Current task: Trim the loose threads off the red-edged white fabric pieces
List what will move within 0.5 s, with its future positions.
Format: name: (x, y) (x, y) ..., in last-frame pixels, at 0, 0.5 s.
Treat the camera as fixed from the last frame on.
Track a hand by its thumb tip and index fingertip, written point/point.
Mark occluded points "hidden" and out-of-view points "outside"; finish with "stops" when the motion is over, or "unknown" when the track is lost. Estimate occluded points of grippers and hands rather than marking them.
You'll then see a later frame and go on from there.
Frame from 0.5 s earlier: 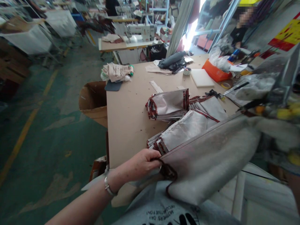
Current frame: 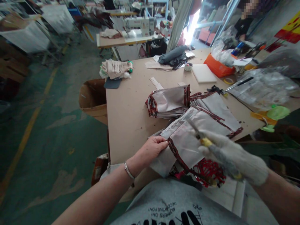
yellow-handled scissors: (206, 142) (188, 164)
right hand: (199, 147)/(195, 136) (180, 172)/(177, 166)

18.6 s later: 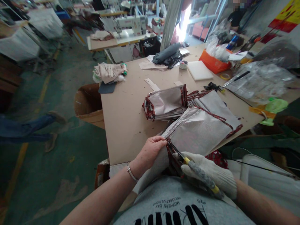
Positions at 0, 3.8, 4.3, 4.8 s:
yellow-handled scissors: hidden hidden (200, 162) (193, 160)
red-edged white fabric piece: hidden (226, 134) (200, 128) (199, 129)
red-edged white fabric piece: hidden (168, 169) (166, 161) (166, 163)
left hand: (169, 143)/(168, 145) (172, 159)/(173, 162) (175, 142)/(175, 146) (175, 144)/(175, 149)

